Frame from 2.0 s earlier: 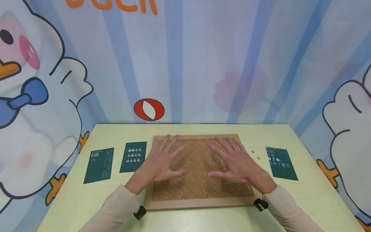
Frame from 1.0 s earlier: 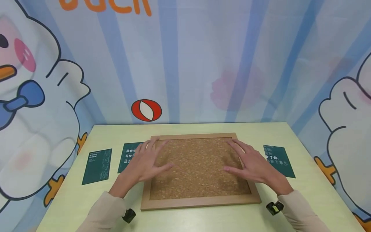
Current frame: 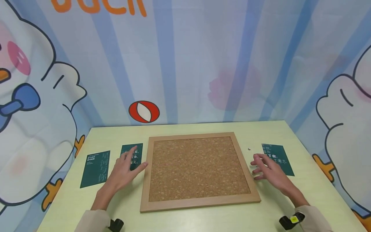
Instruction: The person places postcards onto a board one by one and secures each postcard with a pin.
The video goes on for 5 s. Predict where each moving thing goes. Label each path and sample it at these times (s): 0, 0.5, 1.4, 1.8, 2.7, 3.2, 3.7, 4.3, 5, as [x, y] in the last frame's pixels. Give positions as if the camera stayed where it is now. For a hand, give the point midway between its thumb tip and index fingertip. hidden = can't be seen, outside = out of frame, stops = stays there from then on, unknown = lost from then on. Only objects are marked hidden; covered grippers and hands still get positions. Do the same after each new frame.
green postcard with three lines of white text: [130, 158] [130, 158] [131, 158] [131, 159] [131, 155] [142, 154] [152, 154] [159, 157] [164, 157]
left hand: [145, 151] [142, 150] [133, 153] [132, 154] [133, 150] [143, 149] [152, 149] [157, 151] [161, 152]
right hand: [247, 152] [245, 158] [242, 165] stops

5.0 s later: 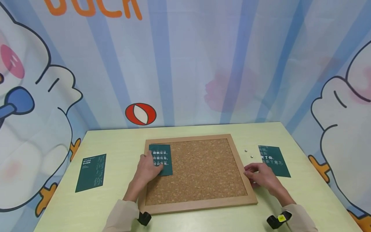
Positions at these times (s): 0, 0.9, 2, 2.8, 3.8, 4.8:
small silver thumbtack: hidden hidden hidden hidden [254, 168] [250, 157]
right hand: [240, 167] [240, 167] [240, 167] [245, 161] [248, 164] [240, 156]

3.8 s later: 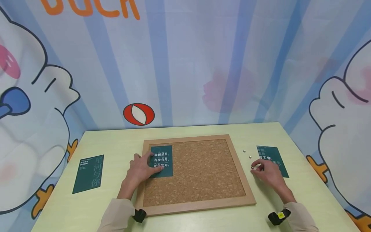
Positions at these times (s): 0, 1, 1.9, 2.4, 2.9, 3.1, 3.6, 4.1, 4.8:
small silver thumbtack: [253, 168] [248, 157] [204, 146] [187, 147] [175, 147] [174, 147] [171, 148] stops
right hand: [246, 165] [238, 157] [202, 145] [186, 146] [175, 146] stops

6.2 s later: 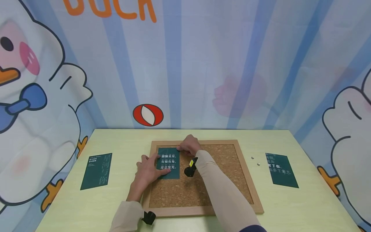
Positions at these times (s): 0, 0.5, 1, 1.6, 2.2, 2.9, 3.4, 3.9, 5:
right hand: [180, 147] [179, 146] [180, 147] [181, 147] [180, 148] [198, 145] [225, 144] [254, 154] [277, 165]

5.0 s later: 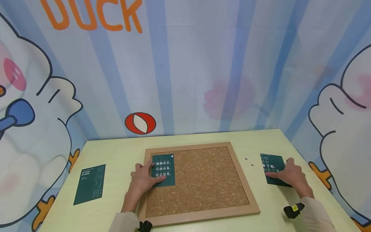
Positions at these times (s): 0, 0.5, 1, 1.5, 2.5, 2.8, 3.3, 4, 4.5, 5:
green postcard with one bold white line among faded text: [275, 169] [276, 171] [276, 169] [275, 165] [237, 153] [223, 157] [205, 164] [194, 170] stops
right hand: [271, 164] [272, 167] [272, 163] [268, 158] [233, 147] [220, 150] [204, 156] [194, 161] [194, 163] [193, 166]

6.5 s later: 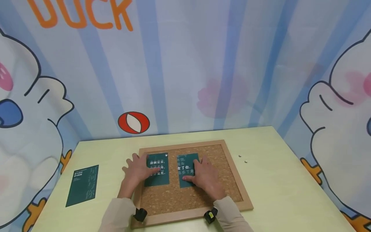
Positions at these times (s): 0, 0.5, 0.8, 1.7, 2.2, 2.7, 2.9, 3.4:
left hand: [156, 158] [174, 151] stops
right hand: [189, 165] [189, 165] [189, 165] [191, 162] [228, 154] [241, 158] stops

